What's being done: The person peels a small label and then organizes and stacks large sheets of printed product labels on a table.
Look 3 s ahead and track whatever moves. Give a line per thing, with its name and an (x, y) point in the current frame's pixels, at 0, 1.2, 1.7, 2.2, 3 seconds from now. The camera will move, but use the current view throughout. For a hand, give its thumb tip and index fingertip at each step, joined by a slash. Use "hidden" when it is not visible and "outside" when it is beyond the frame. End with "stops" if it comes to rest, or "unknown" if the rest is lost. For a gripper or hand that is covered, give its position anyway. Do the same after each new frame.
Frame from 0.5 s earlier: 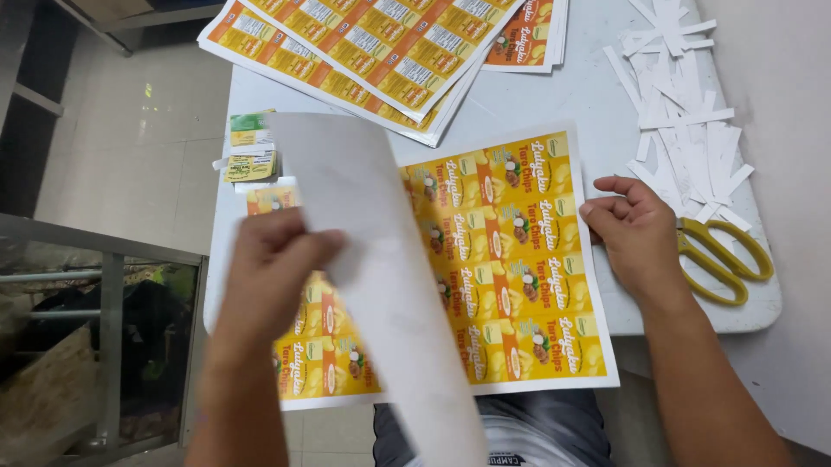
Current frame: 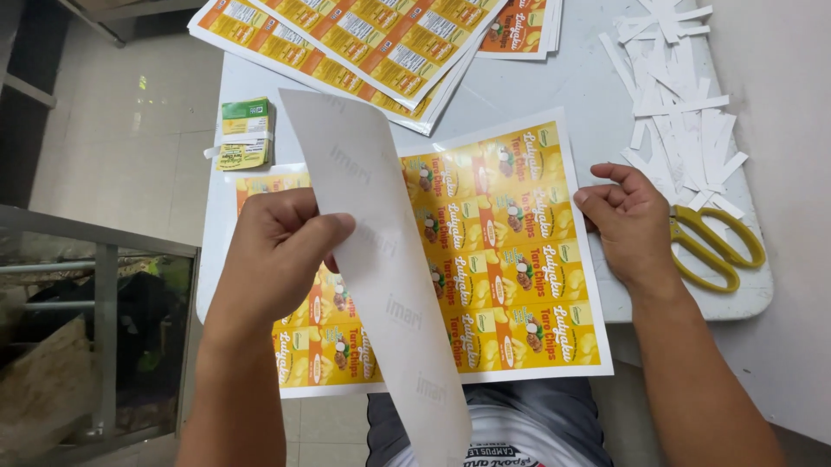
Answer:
yellow Taro Chips label sheet: (377, 259) (372, 258) (395, 291) stops
yellow-orange nutrition label sheets: (383, 23) (383, 23) (383, 23) (383, 23) outside
left hand: (342, 220)/(349, 245) (321, 221)/(323, 249) (516, 208)/(467, 244) (450, 109)/(420, 71) (441, 52)/(425, 68)
right hand: (579, 194)/(592, 175) (577, 193)/(594, 175) (577, 193)/(590, 178) (540, 117)/(549, 100) (452, 34)/(453, 34)

